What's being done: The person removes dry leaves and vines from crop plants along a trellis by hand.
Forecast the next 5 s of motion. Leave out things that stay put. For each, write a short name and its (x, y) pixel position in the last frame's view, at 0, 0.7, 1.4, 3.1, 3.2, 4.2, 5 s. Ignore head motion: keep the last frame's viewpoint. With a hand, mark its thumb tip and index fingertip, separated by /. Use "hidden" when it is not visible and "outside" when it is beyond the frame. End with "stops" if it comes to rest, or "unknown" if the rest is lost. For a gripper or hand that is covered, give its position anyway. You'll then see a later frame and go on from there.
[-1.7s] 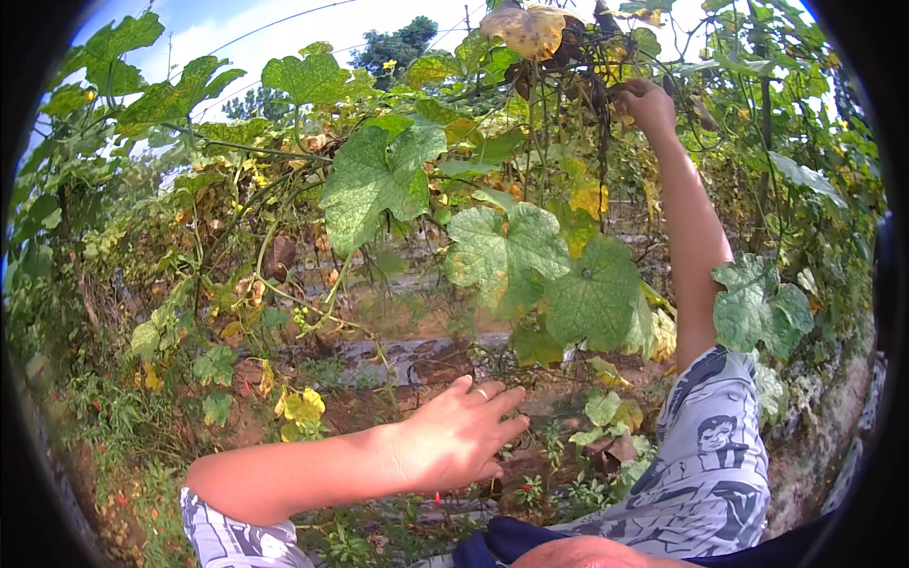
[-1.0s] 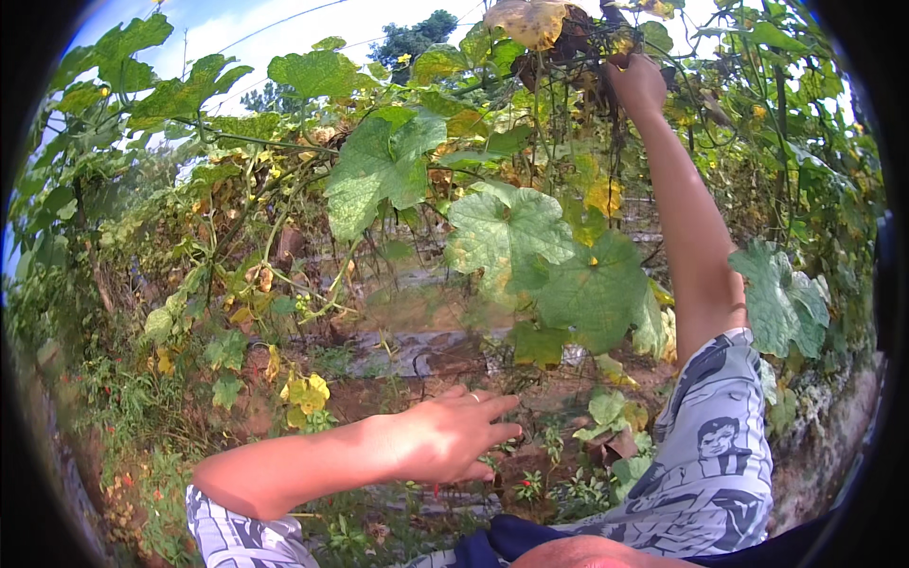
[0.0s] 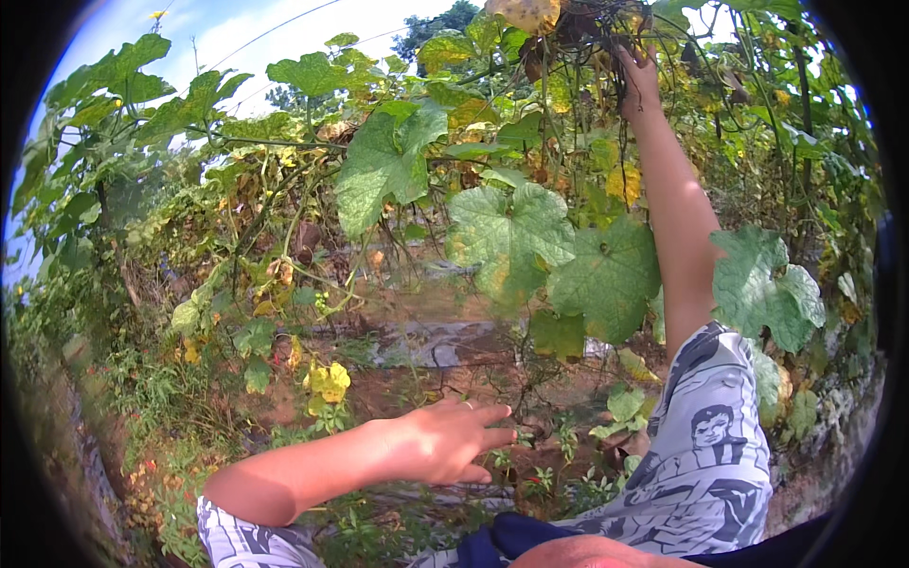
tangle of dry brown leaves and vines: (594, 31) (589, 35) (586, 30) (579, 30) (579, 30) (571, 33) (590, 42)
left hand: (485, 477)/(509, 432) (478, 462)/(501, 417) (476, 472)/(503, 431) (460, 465)/(479, 426) (458, 465)/(477, 426) (463, 482)/(477, 441) (437, 478)/(448, 439)
right hand: (619, 45)/(639, 44) (645, 143)/(644, 121) (633, 13)/(620, 4) (740, 103)/(731, 84) (743, 110)/(735, 94) (605, 31)/(601, 20) (600, 8)/(598, 8)

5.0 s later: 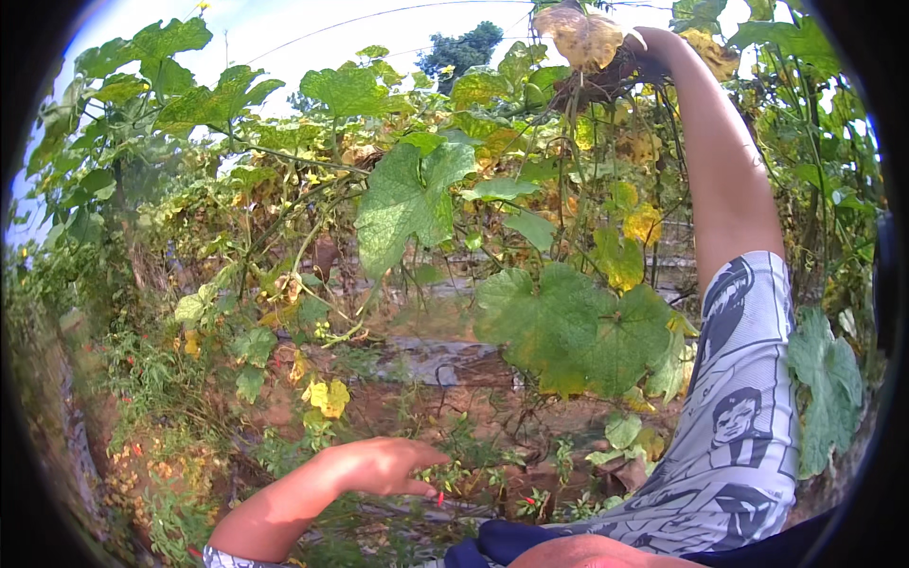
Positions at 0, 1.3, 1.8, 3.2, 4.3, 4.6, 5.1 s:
tangle of dry brown leaves and vines: (611, 74) (607, 45) (633, 76) hidden hidden hidden hidden
tan withered leaf: (581, 35) outside (596, 21) (570, 31) stops
right hand: (623, 42)/(622, 41) (606, 43)/(611, 37) (639, 58)/(627, 49) (648, 100)/(663, 89) (628, 142)/(621, 137) (590, 106)/(603, 98) (635, 132)/(637, 117)

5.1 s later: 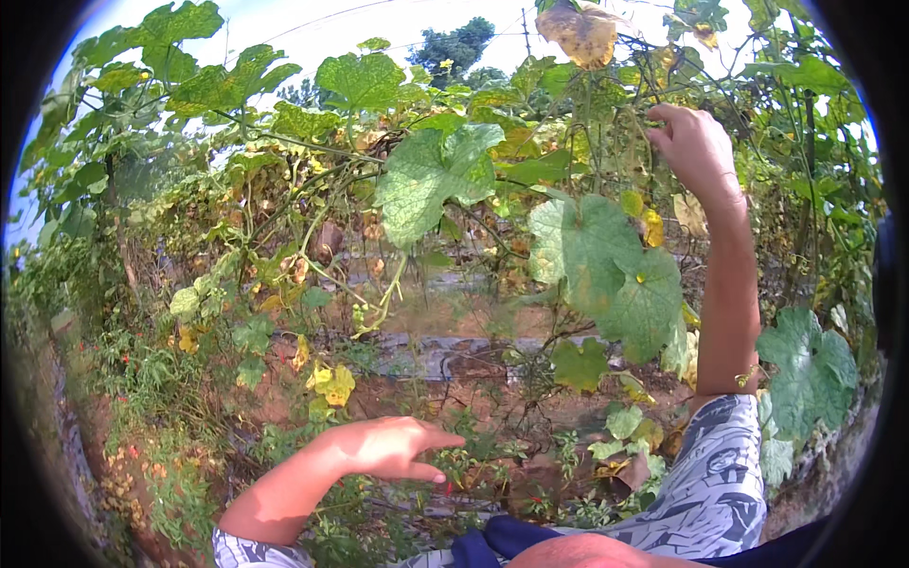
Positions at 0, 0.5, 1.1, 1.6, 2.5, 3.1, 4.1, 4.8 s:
tan withered leaf: (579, 33) hidden hidden (695, 98) (337, 290) hidden hidden hidden
small shriveled yellow leaf: (301, 352) (301, 352) (301, 352) (301, 352) (301, 352) (301, 352) (276, 276) (242, 273)
left hand: (448, 483)/(464, 440) (467, 479)/(491, 436) (464, 479)/(489, 439) (326, 241)/(326, 227) (368, 199)/(366, 186) (370, 197)/(373, 188) (279, 300)/(287, 298) (236, 306)/(239, 288)
right hand: (649, 140)/(651, 125) (601, 42)/(596, 32) (612, 52)/(617, 51) (669, 77)/(655, 75) (348, 288)/(349, 276) (419, 314)/(422, 302) (594, 504)/(594, 480) (608, 433)/(598, 409)

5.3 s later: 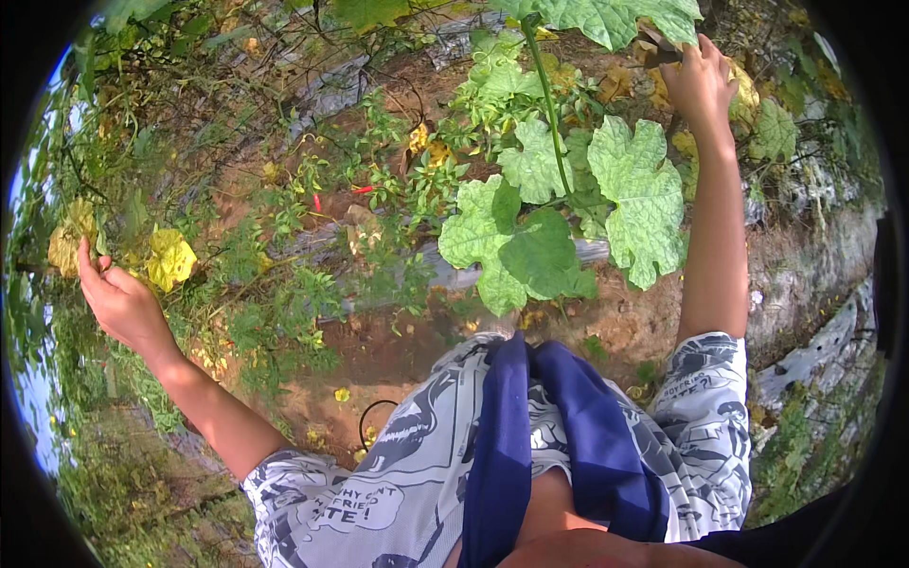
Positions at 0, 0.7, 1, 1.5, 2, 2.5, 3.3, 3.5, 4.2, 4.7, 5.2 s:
pale tan dry leaf: hidden hidden hidden (719, 73) (719, 73) (719, 73) (719, 73) (719, 73) (714, 79) (706, 112) (711, 174)
left hand: (104, 269)/(87, 237) (303, 280)/(307, 254) (376, 240)/(378, 203) (404, 201)/(412, 181) (358, 201)/(337, 173) outside (711, 218)/(703, 194) (706, 170)/(683, 140) (731, 163)/(713, 156) (717, 171)/(693, 141) (696, 179)/(705, 159)
right hand: (659, 51)/(668, 35) (480, 138)/(475, 135) (473, 187)/(484, 178) (546, 157)/(535, 134) (824, 351)/(822, 339) (797, 387)/(793, 381) (721, 100)/(715, 92) (704, 124)/(700, 128) (726, 83)/(705, 55) (705, 89)/(688, 79) (741, 95)/(720, 68)

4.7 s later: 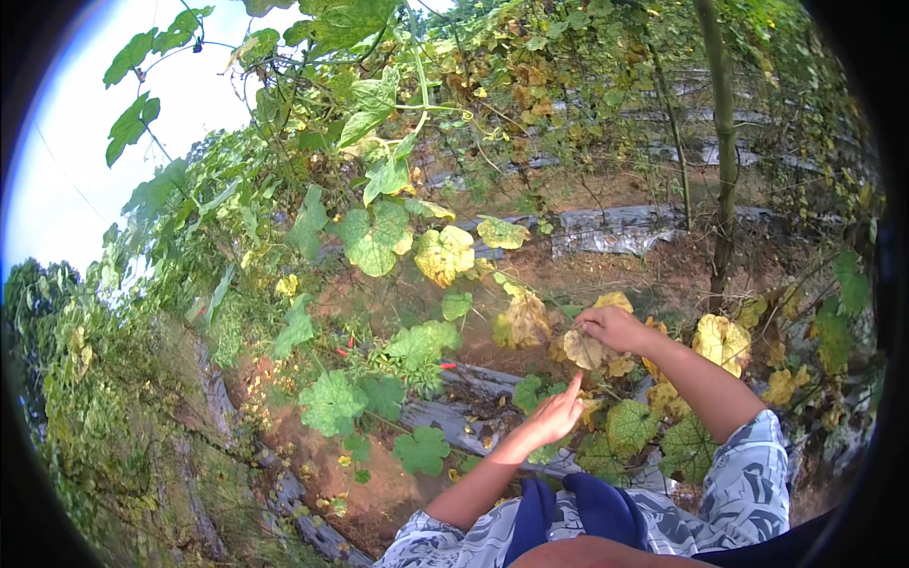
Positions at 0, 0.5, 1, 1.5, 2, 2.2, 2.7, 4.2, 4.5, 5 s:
pale tan dry leaf: (584, 348) (568, 400) (568, 400) (568, 400) (568, 400) (568, 400) (576, 403) hidden hidden hidden
mottled yellow-tan leaf: (523, 318) (523, 318) (551, 264) (551, 288) stops
bright yellow leaf: (721, 344) (721, 344) (721, 344) (721, 344) (721, 344) (721, 344) (721, 344) (721, 344) (721, 344) (731, 313)
golden dry leaf: (639, 346) (639, 346) (639, 346) (639, 346) (642, 344) (648, 352) (713, 362) (733, 521) stops
left hand: (579, 400)/(577, 372) (552, 400)/(577, 388) (493, 417)/(501, 397) (538, 352)/(524, 331) (606, 350)/(604, 359) (614, 377)/(617, 387) (582, 391)/(597, 389) (507, 406)/(507, 400) (530, 373)/(530, 363) (572, 366)/(578, 356)
right hand: (586, 326)/(576, 318) (582, 331)/(566, 308) (564, 289)/(539, 274) (609, 300)/(607, 288) (661, 345)/(660, 335) (669, 351)/(665, 344) (713, 359)/(712, 336) (724, 370)/(712, 359) (738, 347)/(745, 342) (722, 351)/(724, 341)

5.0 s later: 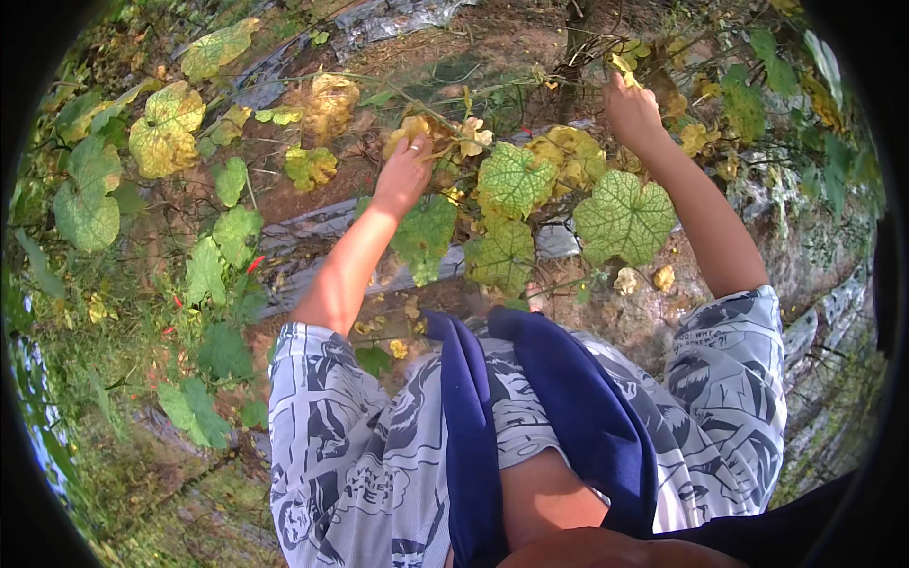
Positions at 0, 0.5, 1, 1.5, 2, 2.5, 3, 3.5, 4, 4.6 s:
bright yellow leaf: (623, 68) (665, 110) hidden hidden hidden hidden hidden hidden hidden hidden
orange withered leaf: (409, 138) (420, 148) (431, 139) (387, 183) (365, 228) hidden hidden hidden hidden hidden
left hand: (422, 170)/(424, 154) (388, 141)/(388, 150) (391, 118)/(400, 127) (382, 149)/(391, 155) (381, 180)/(387, 177) (378, 202)/(358, 183) (413, 199)/(395, 176) (397, 207)/(381, 186) (402, 221)/(387, 199) (395, 240)/(384, 221)
right hand: (618, 110)/(616, 99) (671, 116)/(665, 98) (658, 132)/(657, 120) (656, 148)/(653, 147) (728, 185)/(727, 177) (638, 167)/(630, 158) (630, 186)/(628, 189) (681, 197)/(670, 196) (712, 109)/(715, 95) (702, 113)/(704, 105)

